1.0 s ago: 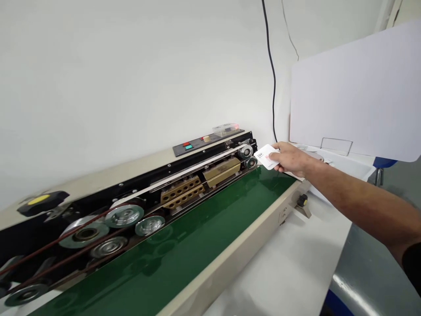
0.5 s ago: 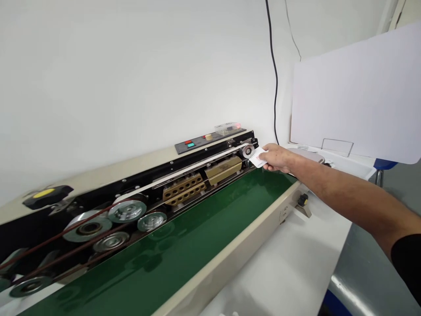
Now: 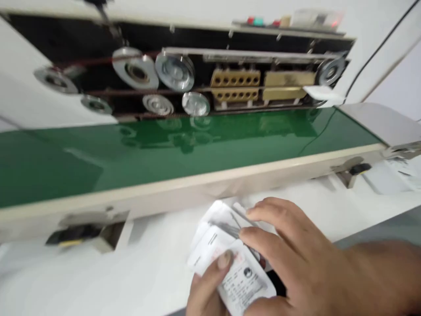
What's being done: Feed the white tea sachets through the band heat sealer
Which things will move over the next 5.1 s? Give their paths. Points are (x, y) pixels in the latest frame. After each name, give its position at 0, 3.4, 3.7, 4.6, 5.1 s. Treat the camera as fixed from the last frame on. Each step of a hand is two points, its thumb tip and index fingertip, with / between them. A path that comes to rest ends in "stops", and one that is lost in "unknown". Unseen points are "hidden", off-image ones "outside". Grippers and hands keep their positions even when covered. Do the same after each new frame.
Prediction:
stack of white tea sachets: (224, 250) hidden hidden (225, 239) (226, 240)
white tea sachet: (242, 279) (334, 91) (332, 87) stops
right hand: (250, 293)/(243, 239) (338, 100)/(360, 73) (264, 267)/(264, 228) (236, 254)/(232, 217) (242, 243)/(243, 234)

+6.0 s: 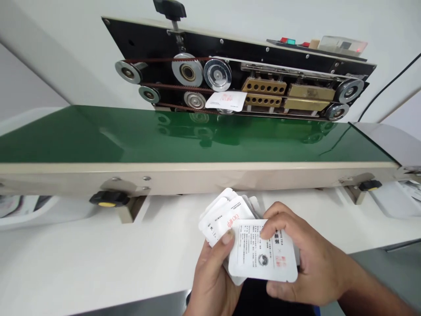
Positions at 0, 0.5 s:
white tea sachet: (264, 250) (267, 237)
right hand: (268, 287)/(262, 240) (274, 235)/(279, 199)

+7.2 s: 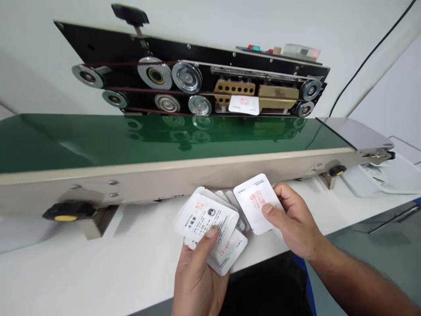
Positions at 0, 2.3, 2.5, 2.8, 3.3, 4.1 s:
white tea sachet: (259, 204) (368, 124) (356, 112) (324, 110) (314, 106) (281, 106)
white tea sachet: (209, 222) hidden hidden hidden (204, 225) (196, 234)
right hand: (262, 204)/(270, 207) (374, 122)/(380, 114) (363, 109)/(367, 103) (329, 99)/(326, 104) (316, 112)/(330, 93) (231, 241)/(228, 211)

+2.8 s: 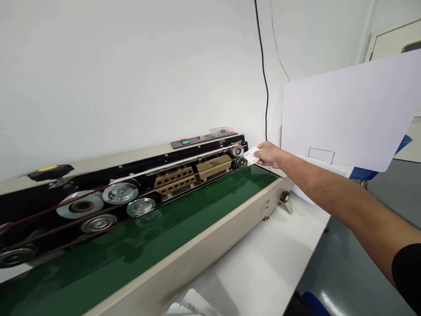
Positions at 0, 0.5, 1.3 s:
white tea sachet: (253, 155) (236, 166) (204, 187)
right hand: (250, 150)/(251, 152) (237, 171)/(239, 157) outside

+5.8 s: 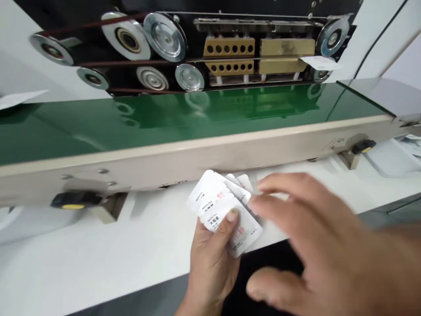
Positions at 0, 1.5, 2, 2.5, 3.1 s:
white tea sachet: (234, 226) (374, 56) (338, 66) (348, 26) (348, 26)
right hand: (253, 258)/(248, 207) (378, 53)/(393, 37) (332, 67)/(339, 62) (265, 164)/(264, 140) (236, 211)/(234, 177)

